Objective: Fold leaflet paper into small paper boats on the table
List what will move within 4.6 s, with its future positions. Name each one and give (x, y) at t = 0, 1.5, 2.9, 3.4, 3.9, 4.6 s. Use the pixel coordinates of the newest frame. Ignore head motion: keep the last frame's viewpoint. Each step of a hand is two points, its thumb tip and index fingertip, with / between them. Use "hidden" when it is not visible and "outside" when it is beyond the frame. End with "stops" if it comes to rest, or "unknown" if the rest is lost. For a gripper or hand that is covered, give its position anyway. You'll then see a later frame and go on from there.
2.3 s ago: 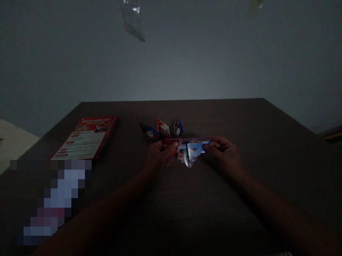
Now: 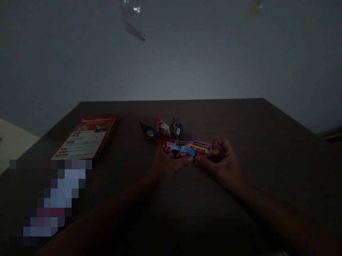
partly folded colorful leaflet: (185, 150) (187, 158) (187, 151) (184, 151) (189, 147) (189, 146)
left hand: (192, 159)/(183, 150) (197, 174)/(191, 165) (197, 164)/(185, 139) (191, 156)/(177, 131) (179, 141)/(179, 147) (186, 149)/(186, 149)
right hand: (197, 158)/(212, 150) (203, 151)/(195, 148) (194, 165)/(186, 143) (195, 164)/(184, 145) (197, 156)/(187, 156) (196, 152)/(193, 150)

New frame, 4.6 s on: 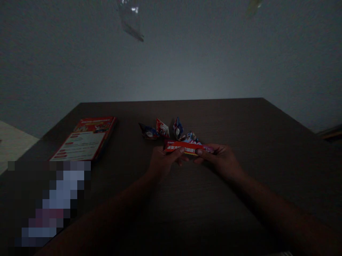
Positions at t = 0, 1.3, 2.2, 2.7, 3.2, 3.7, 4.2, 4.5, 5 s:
partly folded colorful leaflet: (189, 146) (191, 151) (192, 150) (195, 151) (193, 150) (191, 151) (191, 152) stops
left hand: (185, 149)/(185, 150) (180, 144)/(182, 140) (177, 146)/(180, 141) (178, 153)/(184, 145) (177, 147)/(175, 133) (178, 145)/(182, 151) (182, 150)/(183, 153) (182, 151)/(183, 152) (180, 154)/(177, 157)
right hand: (196, 152)/(193, 150) (196, 157)/(194, 155) (200, 153)/(198, 154) (202, 151)/(201, 153) (198, 155)/(197, 153) (198, 154)/(197, 154) stops

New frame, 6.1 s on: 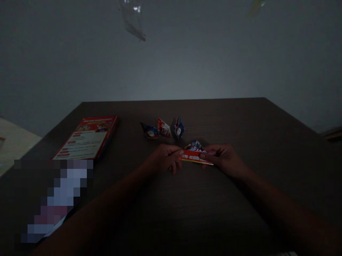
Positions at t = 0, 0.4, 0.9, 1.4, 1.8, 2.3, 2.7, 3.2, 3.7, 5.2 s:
partly folded colorful leaflet: (194, 154) (192, 148) (190, 152) (185, 157) (189, 160) (188, 162) (188, 162) (190, 166) (189, 166) (189, 163)
left hand: (184, 152)/(185, 160) (184, 148)/(185, 154) (189, 157)/(191, 160) (190, 154)/(194, 158) (192, 158)/(193, 171) (192, 159)/(192, 173) (194, 160)/(193, 177) (194, 164)/(193, 173) (194, 165)/(194, 174) (194, 161)/(193, 172)
right hand: (200, 158)/(198, 156) (201, 151)/(199, 145) (202, 150)/(199, 148) (205, 151)/(197, 155) (203, 152)/(199, 160) (199, 156)/(201, 165) (200, 157)/(202, 167) (202, 164)/(206, 175) (199, 165)/(210, 175) (199, 161)/(201, 166)

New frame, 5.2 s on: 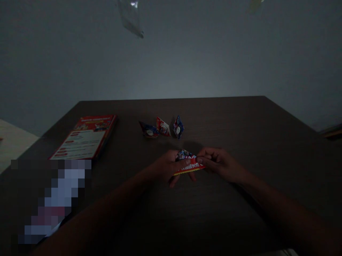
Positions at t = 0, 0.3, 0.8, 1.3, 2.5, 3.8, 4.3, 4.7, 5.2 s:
partly folded colorful leaflet: (188, 163) (187, 163) (186, 156) (182, 153) (186, 150) (188, 151) (184, 155) (188, 154) (197, 145)
left hand: (193, 161)/(192, 171) (193, 161)/(189, 168) (189, 150)/(188, 161) (182, 140)/(188, 154) (171, 138)/(186, 149) (176, 140)/(186, 143) (174, 141)/(186, 145) (179, 141)/(189, 142) (184, 151)/(186, 140)
right hand: (198, 160)/(200, 165) (196, 159)/(199, 163) (206, 146)/(201, 153) (204, 151)/(203, 147) (193, 160)/(191, 160) (186, 162)/(185, 167) (178, 180)/(179, 169) (184, 175)/(183, 169) (198, 149)/(191, 156)

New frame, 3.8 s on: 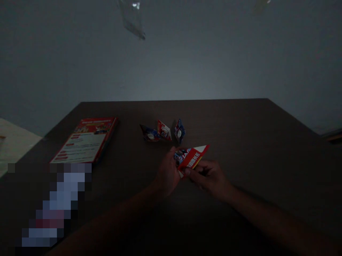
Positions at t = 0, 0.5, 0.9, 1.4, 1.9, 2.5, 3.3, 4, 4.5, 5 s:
partly folded colorful leaflet: (190, 159) (185, 162) (189, 161) (199, 152) (199, 157) (193, 148) (188, 156) (183, 155) (184, 160) (184, 165)
left hand: (178, 147)/(187, 149) (176, 147)/(187, 152) (180, 148)/(191, 148) (185, 158)/(187, 147) (185, 161)/(189, 154) (181, 152)/(183, 154) (191, 174)/(187, 144) (189, 161)/(187, 154) (191, 161)/(190, 159) (193, 163)/(191, 164)
right hand: (187, 170)/(186, 175) (179, 188)/(180, 175) (185, 183)/(184, 176) (199, 157)/(192, 163) (206, 156)/(193, 170) (210, 163)/(207, 151) (198, 171)/(191, 167) (199, 165)/(198, 155) (199, 158)/(194, 154) (200, 159)/(196, 161)

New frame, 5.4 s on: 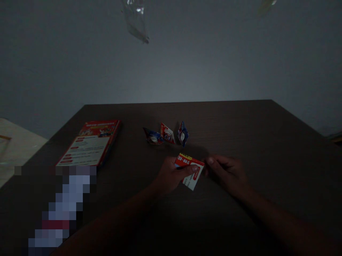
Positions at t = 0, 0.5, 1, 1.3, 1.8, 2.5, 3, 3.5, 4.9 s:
partly folded colorful leaflet: (190, 171) (189, 171) (189, 171) (191, 168) (191, 166) (192, 162) (192, 164) (192, 166) (191, 167)
left hand: (198, 168)/(195, 170) (198, 168)/(194, 172) (199, 169)/(194, 174) (199, 170)/(197, 169) (197, 167)/(195, 168) (192, 160)/(192, 164) (186, 159)/(178, 168) (181, 165)/(184, 160) (200, 167)/(198, 167)
right hand: (207, 161)/(203, 168) (202, 166)/(202, 173) (201, 166)/(201, 173) (204, 163)/(204, 173) (203, 162)/(206, 173) (205, 157)/(209, 170) (202, 160)/(205, 168) (202, 160)/(205, 168) (202, 165)/(200, 167)

